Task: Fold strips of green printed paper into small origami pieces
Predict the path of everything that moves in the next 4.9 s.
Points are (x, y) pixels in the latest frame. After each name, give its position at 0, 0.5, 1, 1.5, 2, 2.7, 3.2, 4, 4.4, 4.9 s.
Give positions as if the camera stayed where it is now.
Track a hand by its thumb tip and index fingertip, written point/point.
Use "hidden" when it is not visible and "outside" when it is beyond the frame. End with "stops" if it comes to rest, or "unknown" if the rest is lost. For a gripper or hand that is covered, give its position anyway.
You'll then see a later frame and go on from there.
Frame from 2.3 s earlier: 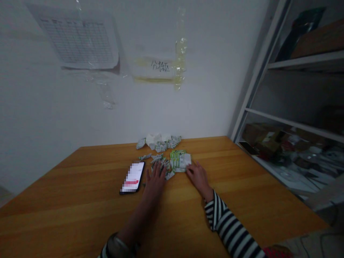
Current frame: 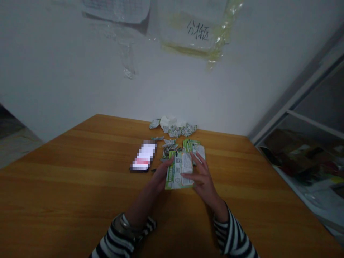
green and white printed paper sheet: (180, 171) (190, 166) (191, 167) (192, 166) (192, 168) (192, 167) (189, 179) (187, 168) (189, 169) (183, 165)
left hand: (177, 158)/(186, 161) (183, 161)/(190, 161) (187, 164)/(190, 164) (184, 163)/(187, 165) (185, 163)/(189, 167) (184, 162)/(189, 168) (188, 170)/(188, 180) (186, 165)/(184, 171) (185, 168)/(181, 174) (179, 161)/(178, 169)
right hand: (189, 176)/(183, 177) (193, 167)/(191, 162) (194, 167)/(192, 164) (196, 167)/(194, 163) (196, 167)/(193, 165) (198, 166)/(199, 160) (193, 175)/(192, 181) (193, 169)/(190, 173) (193, 168)/(192, 172) (195, 170)/(196, 158)

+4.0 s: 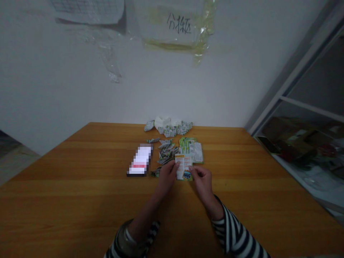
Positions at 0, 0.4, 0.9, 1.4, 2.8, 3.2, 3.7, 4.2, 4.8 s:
left hand: (182, 164)/(181, 171) (181, 167)/(178, 174) (175, 161)/(175, 169) (179, 163)/(179, 154) (178, 161)/(181, 162) (184, 168)/(180, 156) (184, 164)/(185, 160) stops
right hand: (190, 168)/(188, 172) (190, 167)/(189, 170) (192, 168)/(192, 156) (194, 168)/(190, 166) (189, 169)/(191, 172) (192, 166)/(193, 172) stops

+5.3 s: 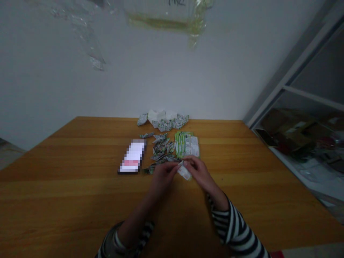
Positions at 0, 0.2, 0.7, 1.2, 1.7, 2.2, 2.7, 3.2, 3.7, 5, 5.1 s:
green and white printed paper sheet: (184, 171) (184, 177) (176, 170) (177, 167) (176, 171) (174, 172) (173, 169) (170, 168) (171, 168) (168, 173) (167, 172)
left hand: (180, 167)/(182, 168) (182, 170)/(183, 173) (174, 163)/(173, 169) (175, 162)/(175, 169) (173, 165)/(176, 168) unknown
right hand: (184, 163)/(185, 162) (183, 169)/(187, 178) (178, 163)/(182, 172) (183, 162)/(184, 171) (178, 163)/(180, 173) (178, 165)/(178, 175) (179, 163)/(178, 172) (177, 167)/(172, 158) (178, 167)/(173, 158) (173, 172)/(171, 171) (174, 172)/(169, 171)

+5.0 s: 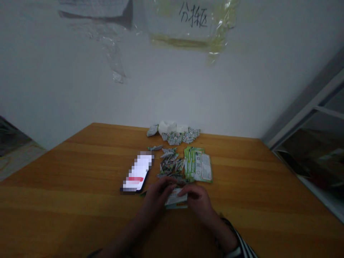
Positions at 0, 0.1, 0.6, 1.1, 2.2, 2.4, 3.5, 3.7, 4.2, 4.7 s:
green and white printed paper sheet: (176, 198) (175, 197) (178, 195) (180, 197) (179, 195) (179, 194) (177, 203) (178, 202) (183, 195) (183, 195)
left hand: (174, 186)/(176, 184) (174, 185)/(175, 184) (177, 190)/(176, 187) (180, 192)/(181, 191) (178, 188)/(178, 191) (177, 187)/(178, 191) (178, 194)/(181, 195) (176, 192)/(179, 194) (177, 192)/(179, 195) (176, 188)/(179, 191)
right hand: (182, 197)/(179, 197) (182, 197)/(177, 197) (182, 198)/(179, 192) (184, 191)/(184, 190) (182, 192)/(176, 192) (181, 194)/(175, 194) (181, 198)/(181, 206) (181, 195)/(182, 206) (179, 200)/(178, 200) (180, 202)/(179, 191)

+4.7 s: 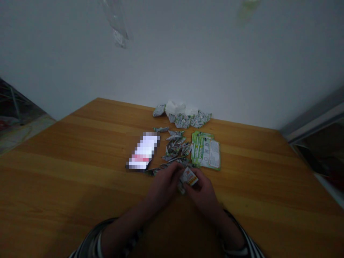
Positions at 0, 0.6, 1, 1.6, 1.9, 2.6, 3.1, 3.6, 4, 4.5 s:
green and white printed paper sheet: (188, 178) (187, 179) (187, 178) (193, 173) (193, 173) (193, 173) (192, 172) (195, 172) (194, 172) (193, 174)
left hand: (182, 172)/(184, 174) (182, 172)/(181, 174) (185, 175)/(185, 172) (186, 176)/(192, 171) (185, 178)/(189, 174) (188, 181)/(188, 178) (183, 176)/(186, 177) (186, 173)/(185, 171) (185, 170)/(185, 170) (185, 169)/(184, 178)
right hand: (184, 185)/(184, 174) (188, 179)/(186, 175) (189, 178)/(185, 174) (198, 182)/(190, 176) (197, 180)/(189, 176) (194, 179)/(194, 178) (192, 182)/(192, 177) (193, 176)/(195, 182) (192, 176)/(195, 184) (192, 175)/(198, 172)

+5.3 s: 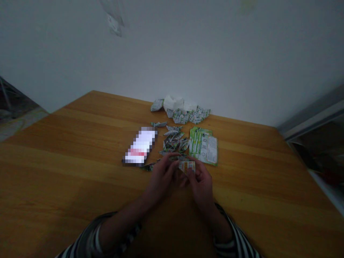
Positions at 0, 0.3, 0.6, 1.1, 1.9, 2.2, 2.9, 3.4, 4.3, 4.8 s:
green and white printed paper sheet: (187, 168) (176, 170) (178, 178) (188, 167) (186, 162) (187, 163) (186, 166) (185, 175) (189, 177) (190, 170)
left hand: (179, 162)/(181, 161) (175, 157)/(175, 166) (184, 166)/(182, 172) (185, 168)/(188, 167) (185, 168)/(181, 173) (186, 169)/(177, 164) (183, 164)/(181, 168) (182, 167)/(183, 167) (186, 174)/(188, 174) (186, 176)/(189, 167)
right hand: (188, 168)/(189, 159) (180, 180)/(179, 162) (182, 183)/(179, 178) (190, 170)/(190, 171) (190, 169)/(192, 167) (191, 168)/(195, 169) (188, 171)/(188, 171) (188, 173)/(188, 171) (188, 170)/(190, 166) (189, 167)/(184, 162)

